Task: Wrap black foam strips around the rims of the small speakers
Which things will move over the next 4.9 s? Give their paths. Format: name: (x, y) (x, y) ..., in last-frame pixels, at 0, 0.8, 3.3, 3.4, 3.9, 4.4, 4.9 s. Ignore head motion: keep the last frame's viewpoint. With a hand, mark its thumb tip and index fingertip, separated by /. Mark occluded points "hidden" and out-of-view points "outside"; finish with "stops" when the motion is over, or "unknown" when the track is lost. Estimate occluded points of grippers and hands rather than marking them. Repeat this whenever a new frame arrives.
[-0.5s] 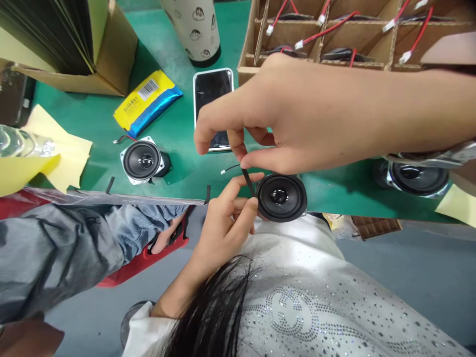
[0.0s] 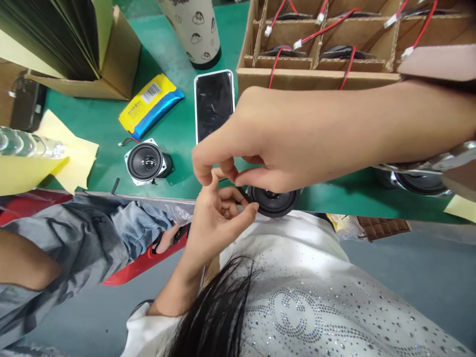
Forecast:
small black speaker: (274, 196) (277, 201) (260, 153) stops
yellow backing sheet with black foam strips: (463, 208) (463, 208) outside outside outside outside outside
left hand: (262, 207)/(240, 184) (260, 207)/(260, 216) unknown
right hand: (240, 173)/(207, 181) (244, 185)/(232, 180) outside outside outside outside outside

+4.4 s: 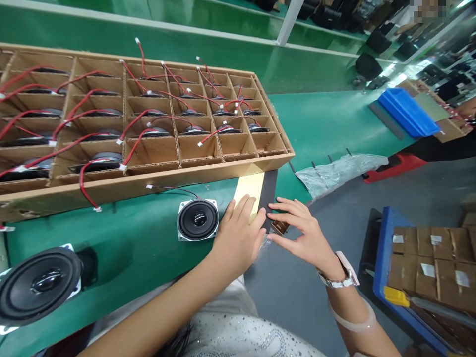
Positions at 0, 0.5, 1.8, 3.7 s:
yellow backing sheet with black foam strips: (255, 193) (256, 193) (256, 192) (270, 190)

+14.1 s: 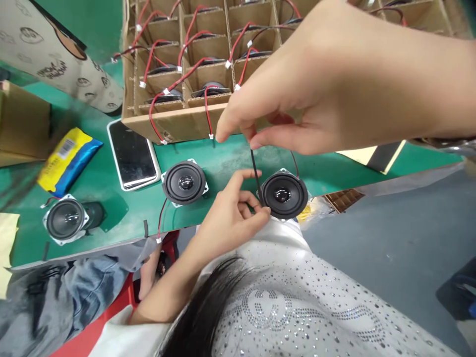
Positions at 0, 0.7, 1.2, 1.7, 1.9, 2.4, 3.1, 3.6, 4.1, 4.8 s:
small black speaker: (283, 194) (282, 199) (280, 202) (281, 207) (282, 209) (280, 206) (280, 204) (281, 203) (283, 205) (282, 208)
black foam strip: (257, 177) (252, 182) (252, 188) (249, 206) (244, 205) (246, 204) (255, 198) (255, 199) (259, 199) (260, 202)
left hand: (272, 209)/(266, 178) (271, 217)/(284, 171) (267, 223)/(271, 180) (275, 223)/(261, 216) (270, 219)/(259, 220) (271, 223)/(261, 215) (269, 214)/(260, 193) (269, 208)/(258, 200) (264, 213)/(255, 208) (266, 214)/(270, 211)
right hand: (255, 129)/(229, 141) (252, 151)/(226, 153) (245, 167)/(223, 167) (249, 169)/(237, 183) (242, 182)/(236, 182) (233, 186)/(228, 185) (246, 183)/(236, 185) (249, 186)/(248, 188) (259, 186)/(258, 184) (271, 184)/(274, 187)

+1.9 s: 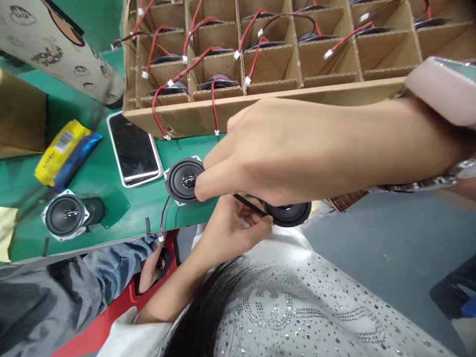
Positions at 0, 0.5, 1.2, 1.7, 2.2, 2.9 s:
black foam strip: (251, 205) (252, 204) (262, 198) (262, 199) (265, 200) (266, 203)
left hand: (276, 220)/(265, 221) (277, 224)/(267, 215) (275, 215)/(265, 193) (275, 209)/(263, 200) (269, 214)/(261, 208) (272, 215)/(277, 212)
right hand: (250, 182)/(244, 182) (239, 186)/(234, 185) (254, 183)/(243, 185) (257, 186)/(254, 188) (267, 186)/(266, 185) (279, 185)/(282, 188)

